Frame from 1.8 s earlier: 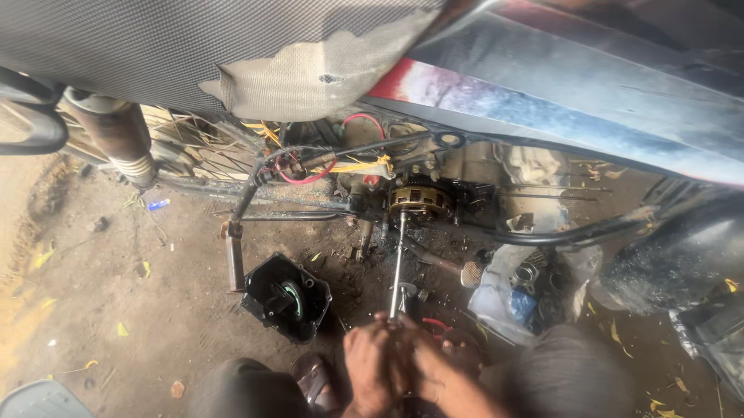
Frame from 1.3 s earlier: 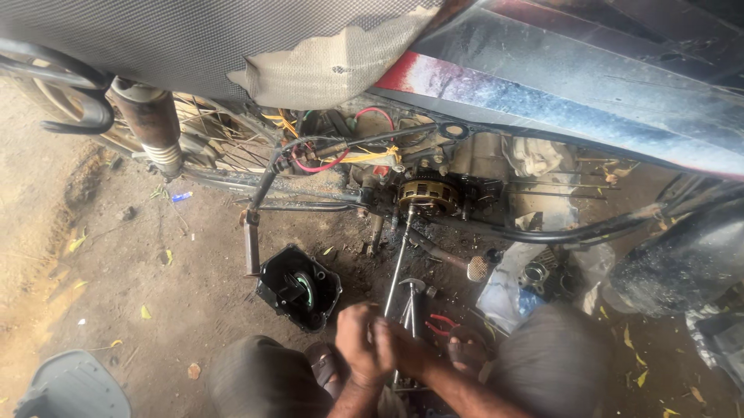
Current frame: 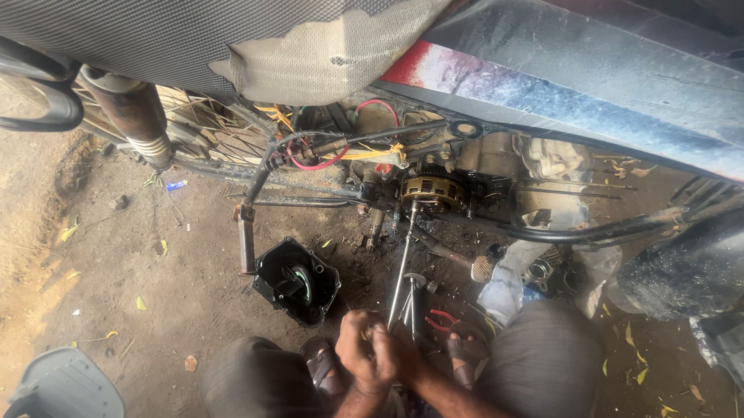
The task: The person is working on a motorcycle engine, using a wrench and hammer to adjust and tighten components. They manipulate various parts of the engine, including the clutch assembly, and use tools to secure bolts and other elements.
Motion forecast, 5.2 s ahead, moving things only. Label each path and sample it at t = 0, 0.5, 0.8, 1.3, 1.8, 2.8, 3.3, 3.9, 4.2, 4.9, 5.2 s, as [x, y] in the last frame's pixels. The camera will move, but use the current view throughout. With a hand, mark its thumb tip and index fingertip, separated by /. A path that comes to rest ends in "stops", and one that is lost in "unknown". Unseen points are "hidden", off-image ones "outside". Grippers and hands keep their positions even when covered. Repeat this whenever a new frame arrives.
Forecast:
long T-handle socket wrench: [402, 272] [402, 275] [403, 275] [401, 272] [403, 272] [404, 271] [402, 299] [416, 316] [409, 319] [369, 315] [396, 332]
left hand: [379, 325]/[375, 315] [367, 317]/[371, 316] [377, 320]/[372, 327] [388, 348]/[393, 312] [390, 340]/[391, 308] [404, 347]/[394, 335] [397, 366]/[396, 323] [267, 282]/[316, 258] [271, 284]/[316, 264] [327, 281]/[347, 269] [403, 316]/[402, 301]
right hand: [373, 337]/[368, 341] [381, 359]/[379, 355] [384, 351]/[384, 361] [378, 342]/[377, 340] [387, 342]/[382, 355] [396, 352]/[390, 350] [401, 308]/[394, 308] [408, 328]/[406, 325] [403, 332]/[399, 328] stops

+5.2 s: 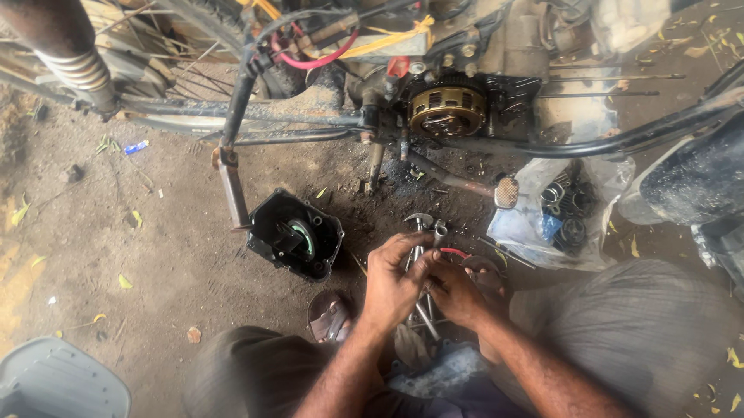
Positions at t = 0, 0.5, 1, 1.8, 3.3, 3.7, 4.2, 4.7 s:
long T-handle socket wrench: [423, 276] [420, 279] [423, 282] [452, 288] [461, 303] [458, 301] [434, 309] [429, 307]
metal timing chain: hidden hidden hidden hidden [540, 91] [542, 98] [525, 101] [519, 96]
left hand: [437, 255]/[434, 238] [431, 252]/[428, 239] [425, 248]/[421, 249] [422, 245]/[416, 249] [452, 258]/[441, 255] [452, 256]/[440, 258] [444, 262]/[430, 262] [439, 262]/[423, 262]
right hand: [423, 280]/[420, 275] [417, 291]/[422, 287] [417, 292]/[419, 289] [485, 226]/[483, 228] [537, 112]/[555, 99] [543, 116]/[545, 79] [530, 111]/[535, 86] [525, 111]/[542, 115]

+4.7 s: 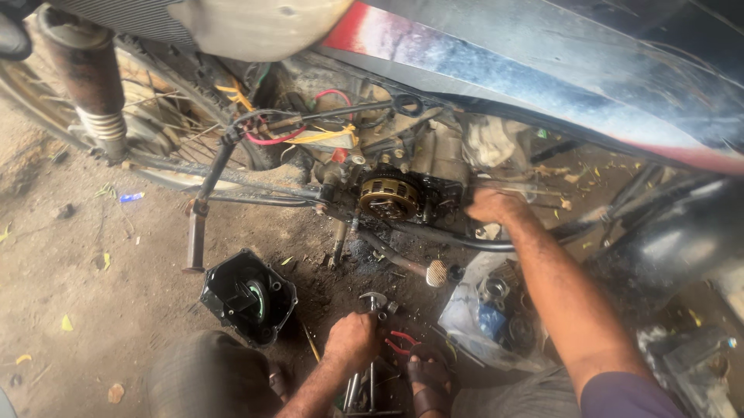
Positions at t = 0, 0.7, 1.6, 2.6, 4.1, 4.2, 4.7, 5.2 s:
long T-handle socket wrench: [358, 372] [349, 372] [376, 354] stops
metal timing chain: [467, 199] [491, 175] [509, 177] [532, 182] [516, 175] [516, 173] [518, 178] hidden
brass-coloured clutch basket: [388, 195] [388, 195] [399, 191] [406, 193] [404, 191] [402, 192] [400, 187] [392, 196]
left hand: [381, 333]/[369, 332] [372, 336]/[361, 329] [425, 207]/[363, 191] [431, 203]/[367, 183] [430, 203]/[370, 179] [430, 202]/[368, 179] [428, 197]/[368, 177] [368, 242]/[360, 226]
right hand: [471, 210]/[487, 215] [504, 197]/[503, 181] [525, 212]/[530, 209] [534, 208]/[549, 214] [512, 212]/[529, 205] [512, 217]/[530, 209] [505, 300]/[511, 257] [434, 268]/[441, 249]

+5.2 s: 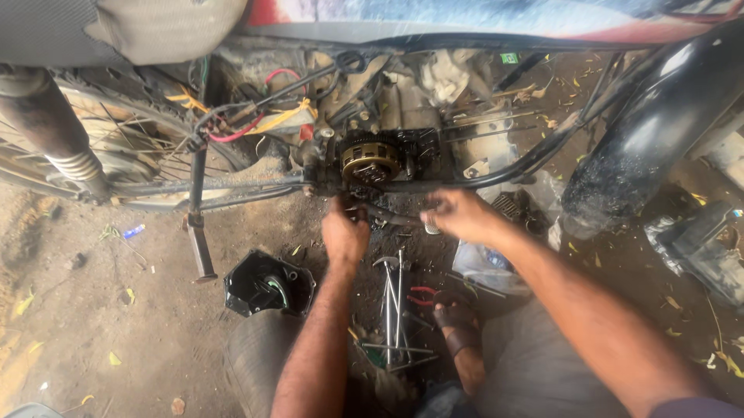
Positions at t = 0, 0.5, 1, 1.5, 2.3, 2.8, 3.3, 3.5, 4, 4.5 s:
left hand: [360, 212]/[349, 199] [366, 196]/[366, 196] [371, 182]/[377, 193] [371, 179]/[371, 187] [372, 178]/[370, 188] [372, 176]/[371, 187] [370, 175]/[371, 187] [371, 176]/[373, 188] [373, 175]/[374, 186] [372, 176]/[377, 183]
right hand: [427, 220]/[431, 201] [421, 161]/[415, 167] stops

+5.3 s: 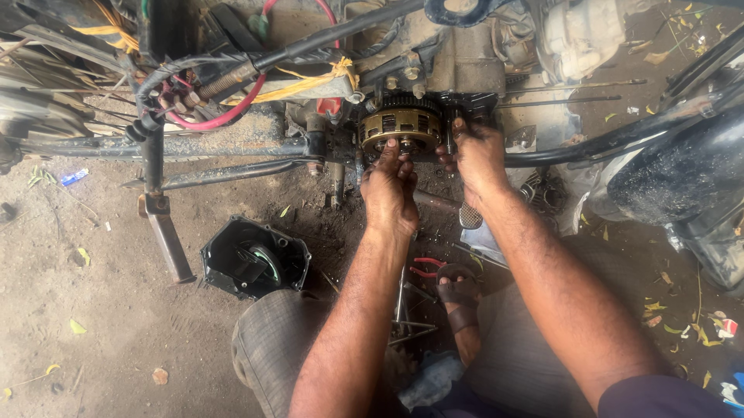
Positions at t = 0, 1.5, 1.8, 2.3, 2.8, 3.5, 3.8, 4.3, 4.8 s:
small dark clutch lifter plate: [403, 146] [402, 147] [401, 146] [402, 147] [401, 147] [399, 148] [401, 148] [412, 194] [390, 271]
left hand: [392, 138]/[393, 152] [467, 185]/[451, 168] [466, 186]/[451, 164] [465, 191]/[445, 166] [469, 193]/[441, 164] [465, 194]/[440, 162] [471, 197]/[440, 161] [399, 199]/[388, 183] [378, 271]/[358, 246]
right hand: [456, 123]/[444, 132] [460, 121]/[449, 133] [460, 120]/[450, 129] [461, 123]/[451, 134] [459, 121]/[449, 132] [457, 121]/[446, 134] [457, 119]/[445, 131] [451, 128]/[440, 134] [382, 288]/[376, 257]

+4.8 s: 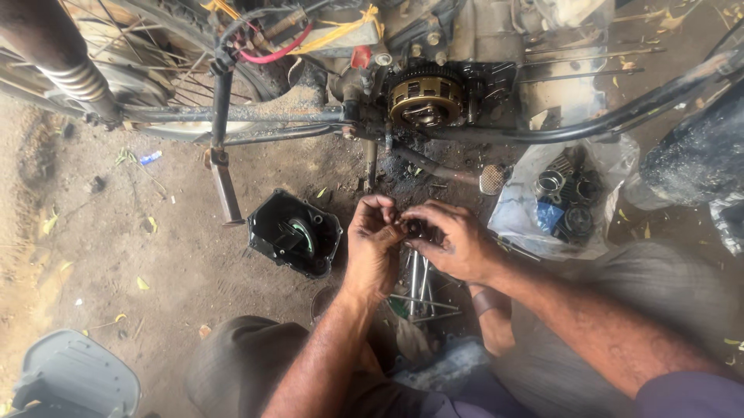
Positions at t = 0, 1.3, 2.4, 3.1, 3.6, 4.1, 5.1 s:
small dark clutch lifter plate: [416, 228] [409, 235] [430, 230] [458, 188] [480, 182] stops
left hand: [405, 226]/[388, 203] [405, 232]/[406, 230] [320, 256]/[314, 254] [402, 184]/[396, 178] [418, 119]/[426, 135] [426, 121]/[437, 134] [422, 120]/[438, 134]
right hand: [409, 244]/[404, 215] [410, 244]/[402, 218] [422, 267]/[417, 232] [449, 200]/[460, 175] [466, 182]/[482, 170] [473, 179]/[485, 170] [472, 178]/[485, 171]

